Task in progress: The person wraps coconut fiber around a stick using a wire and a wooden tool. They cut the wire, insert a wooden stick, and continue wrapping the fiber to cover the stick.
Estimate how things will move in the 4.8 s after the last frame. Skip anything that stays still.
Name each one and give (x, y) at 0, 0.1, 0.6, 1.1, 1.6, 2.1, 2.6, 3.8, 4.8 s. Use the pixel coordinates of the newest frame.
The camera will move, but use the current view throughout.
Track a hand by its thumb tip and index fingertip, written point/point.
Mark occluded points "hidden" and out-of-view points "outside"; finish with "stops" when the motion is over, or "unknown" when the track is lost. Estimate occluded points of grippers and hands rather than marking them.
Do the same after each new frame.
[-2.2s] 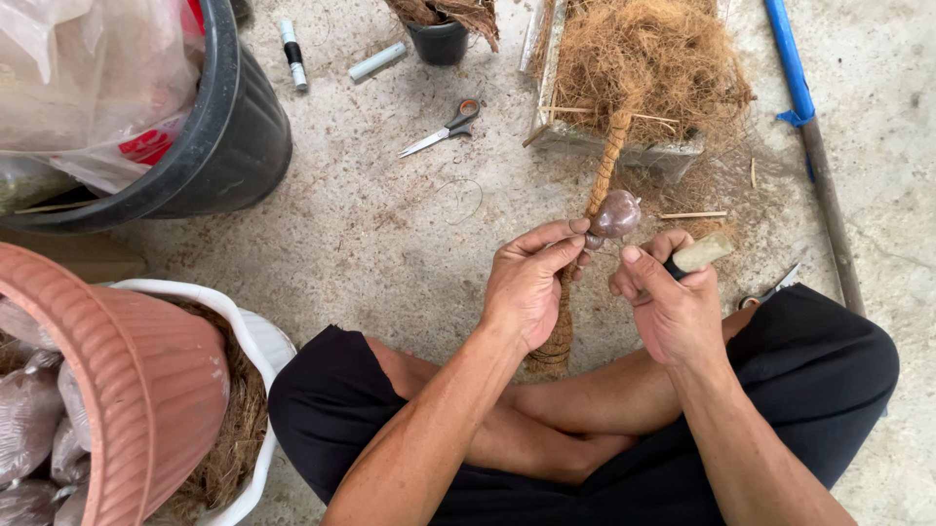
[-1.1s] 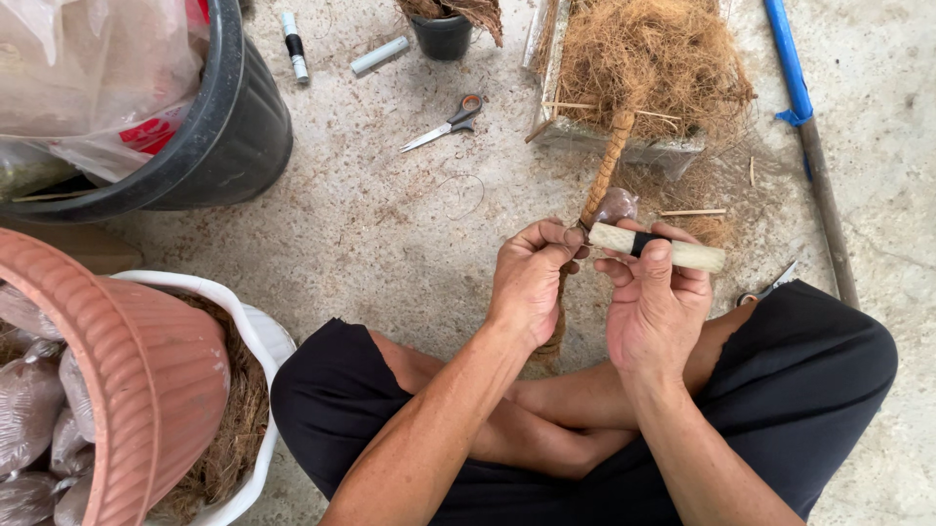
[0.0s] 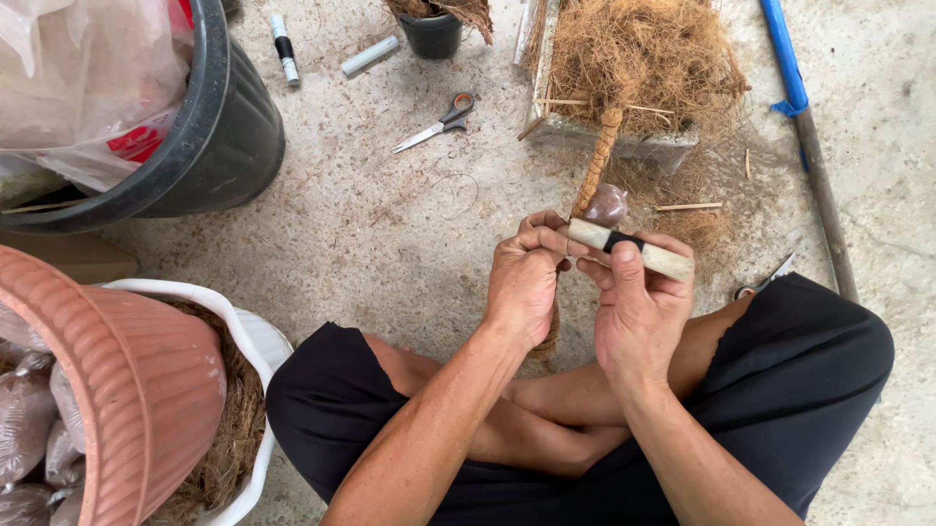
fiber-wrapped stick with plastic-wrapped ball: (581, 209) (581, 209) (585, 209) (586, 211) (588, 202) (593, 193) (583, 186) (620, 194) (598, 203)
pale tube spool with black wire: (624, 247) (626, 250) (639, 243) (630, 261) (646, 246) (637, 245) (645, 221) (643, 221) (633, 231)
left hand: (576, 252)/(574, 253) (575, 249)/(575, 251) (577, 238)/(587, 225) (581, 240)/(582, 197) (577, 239)/(585, 206) (570, 242)/(587, 196) (568, 246)/(584, 192) (589, 267)/(628, 203) (576, 269)/(621, 199)
right hand: (630, 248)/(642, 234) (636, 249)/(647, 238) (649, 235)/(654, 230) (628, 257)/(656, 256) (661, 239)/(669, 244) (632, 243)/(658, 246) (632, 210)/(657, 211) (638, 200)/(621, 207) (638, 212)/(621, 210)

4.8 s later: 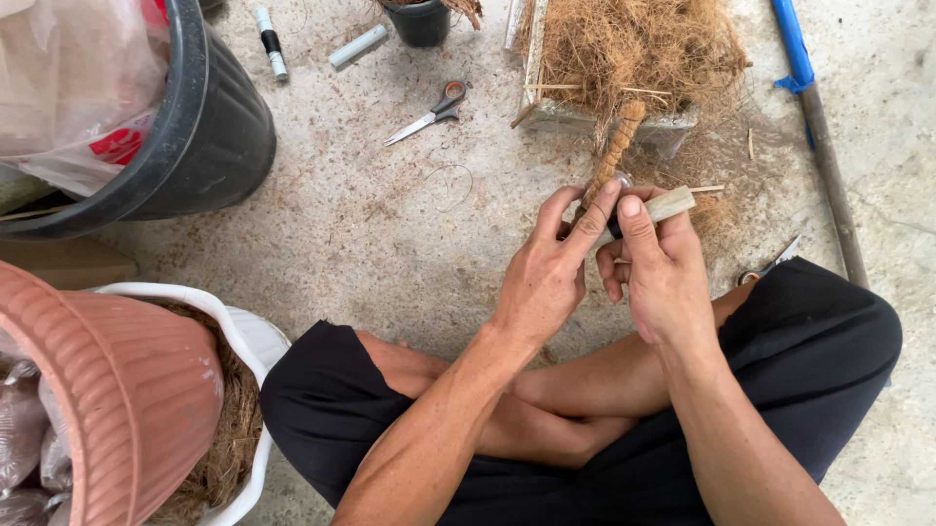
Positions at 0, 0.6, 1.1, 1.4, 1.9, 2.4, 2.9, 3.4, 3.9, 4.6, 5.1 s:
fiber-wrapped stick with plastic-wrapped ball: (592, 191) (600, 146) (565, 188) (569, 190) (591, 162) (607, 169) (611, 171) (613, 173) (607, 176) (608, 169) (625, 153)
pale tube spool with black wire: (629, 219) (596, 210) (590, 241) (638, 229) (645, 207) (662, 197) (661, 202) (642, 199) (635, 199) (618, 205) (606, 217)
left hand: (572, 260)/(615, 187) (571, 240)/(580, 164) (563, 222)/(550, 147) (566, 222)/(559, 151) (569, 232)/(585, 166) (573, 245)/(605, 183) (571, 249)/(609, 184) (566, 256)/(615, 189) (575, 260)/(610, 185) (574, 255)/(603, 181) (578, 259)/(596, 179)
right hand: (633, 200)/(616, 197) (582, 246)/(617, 180) (596, 273)/(608, 212) (621, 253)/(633, 209) (630, 209)/(664, 204) (645, 193)/(674, 173) (643, 194)/(659, 191) (615, 198)/(621, 205) (615, 204)/(607, 195) (596, 227)/(598, 211) (589, 259)/(630, 215)

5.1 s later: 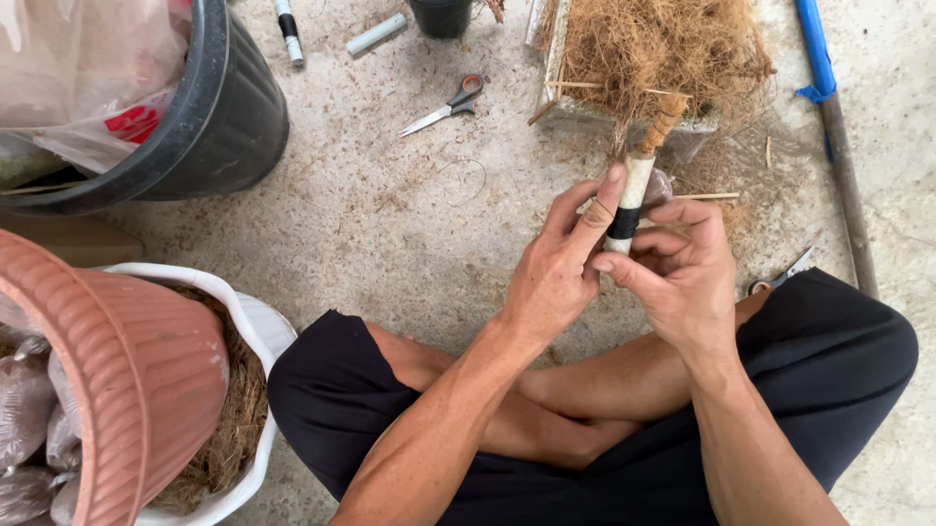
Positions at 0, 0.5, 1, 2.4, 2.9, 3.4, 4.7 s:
fiber-wrapped stick with plastic-wrapped ball: (648, 152) (624, 165) (582, 187) (599, 201) (584, 191) (591, 191) (533, 177)
pale tube spool with black wire: (626, 216) (608, 226) (639, 263) (809, 248) (753, 257) (668, 286) (643, 240)
left hand: (594, 259)/(619, 177) (594, 244)/(598, 166) (585, 213)/(544, 132) (596, 229)/(596, 200) (583, 211)/(579, 170) (597, 217)/(598, 179) (549, 188)/(547, 158)
right hand: (606, 258)/(650, 215) (610, 271)/(644, 231) (630, 292)/(631, 253) (763, 220)/(778, 250) (694, 230)/(691, 217) (621, 266)/(644, 307) (609, 216)/(603, 242)

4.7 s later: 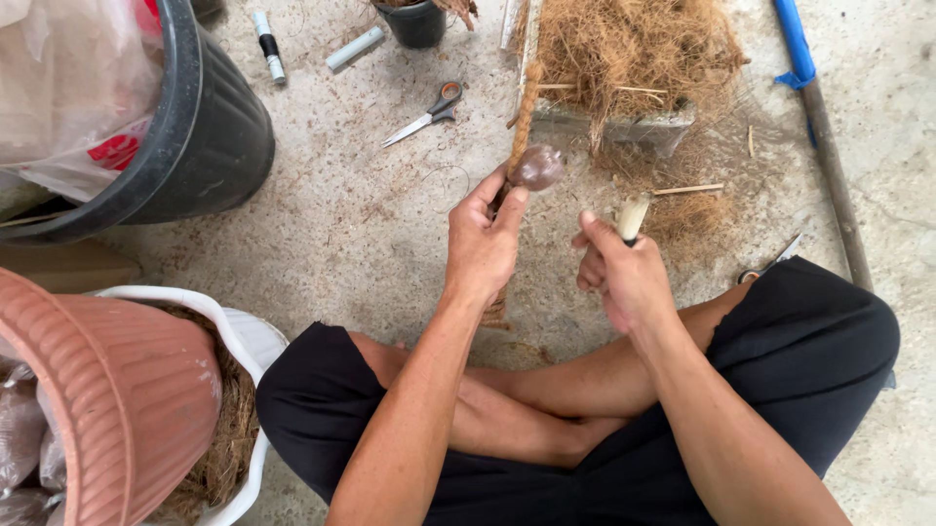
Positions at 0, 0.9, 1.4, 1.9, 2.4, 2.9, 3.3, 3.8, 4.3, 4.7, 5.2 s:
fiber-wrapped stick with plastic-wrapped ball: (509, 180) (447, 200) (454, 189) (460, 189) (467, 192) (452, 193) (461, 180) (475, 182) (503, 182) (509, 187) (473, 182)
pale tube spool with black wire: (626, 237) (551, 227) stops
black and orange scissors: (777, 260) (777, 260) (777, 260) (777, 260) (777, 260) (777, 260) (786, 270) (803, 288) (552, 240) (552, 234) (567, 258)
left hand: (524, 191)/(522, 161) (463, 198)/(448, 178) (472, 191)/(453, 173) (480, 194)/(461, 170) (487, 203)/(467, 180) (474, 201)/(462, 176) (480, 192)/(481, 168) (486, 198)/(491, 171) (513, 198)/(519, 168) (522, 201)/(525, 169) (492, 191)/(475, 165)
right hand: (587, 215)/(584, 241) (541, 236)/(555, 205) (590, 106)/(615, 52) (728, 87)/(728, 29) (665, 357)/(667, 306) (534, 396)/(534, 341) (539, 380)/(556, 326) (869, 326)/(749, 281) (600, 238)/(531, 268) (585, 243)/(539, 260) (553, 287)/(575, 297)

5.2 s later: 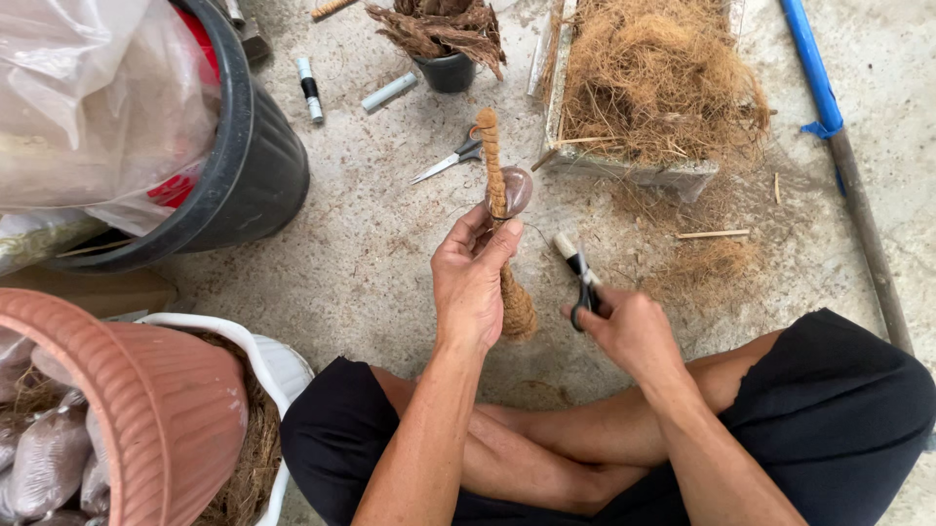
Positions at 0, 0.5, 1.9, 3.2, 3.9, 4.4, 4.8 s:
fiber-wrapped stick with plastic-wrapped ball: (499, 219) (517, 237) (477, 227) (472, 232) (479, 229) (487, 227) (498, 237)
black and orange scissors: (585, 288) (560, 306) (568, 304) stops
thin wooden stick: (712, 234) (712, 234) hidden (658, 254) (653, 246) (648, 236) (648, 236)
thin wooden stick: (585, 140) (585, 140) (585, 140) (585, 140) (566, 144) (680, 156) (666, 186)
left hand: (517, 228)/(500, 203) (535, 253)/(507, 201) (506, 215)/(473, 187) (501, 208)/(478, 194) (508, 208)/(484, 190) (515, 207)/(491, 189) (548, 226)/(505, 191)
right hand: (572, 317)/(593, 327) (570, 336)/(570, 329) (683, 241)/(687, 243) (646, 206)/(655, 211) (565, 142)/(564, 133) (693, 122)/(697, 131) (672, 174)/(675, 145)

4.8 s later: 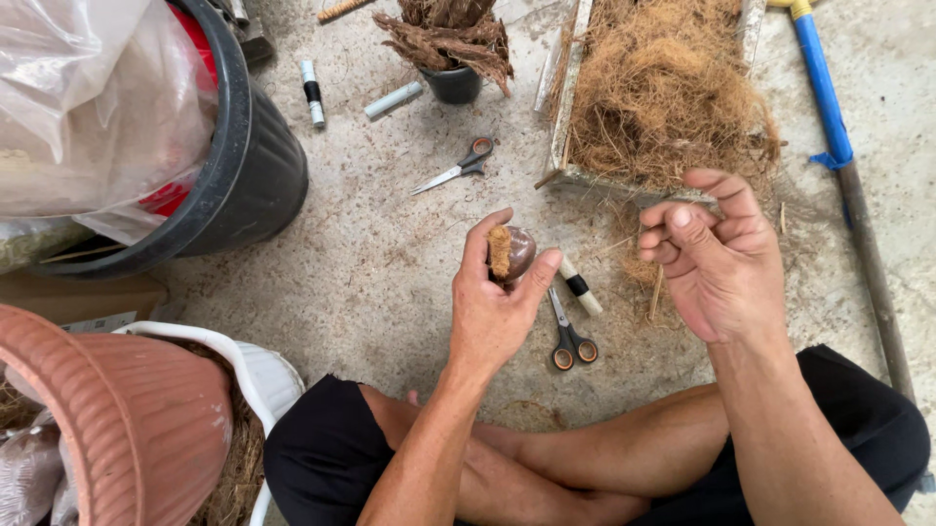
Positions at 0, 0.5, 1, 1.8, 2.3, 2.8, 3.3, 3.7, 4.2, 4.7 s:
fiber-wrapped stick with plastic-wrapped ball: (503, 263) (517, 271) (511, 271) (543, 289) (552, 323) (562, 338) (558, 347) (552, 357) (551, 363) (550, 370)
black and orange scissors: (566, 329) (566, 329) (566, 329) (566, 329) (566, 329) (566, 354) (599, 273) (605, 286) (596, 299) (586, 300)
thin wooden stick: (676, 216) (633, 222) (584, 259) (606, 242) (572, 252) (561, 258) (558, 255) (575, 267) (580, 281) (573, 290)
left hand: (555, 256)/(513, 215) (562, 269)/(537, 237) (557, 267)/(530, 230) (514, 233)/(557, 243) (554, 267)/(567, 270) (556, 271)/(568, 274) (560, 271)/(576, 276) (567, 283)/(584, 284) (574, 300)/(586, 298) (574, 303)/(574, 310)
right hand: (685, 211)/(690, 181) (617, 228)/(613, 218) (575, 277)/(568, 257) (599, 236)/(601, 231) (590, 271)/(590, 283) (561, 337)/(549, 324) (593, 303)/(594, 262) (597, 332)/(591, 278) (593, 342)/(582, 292) (589, 344)/(578, 298)

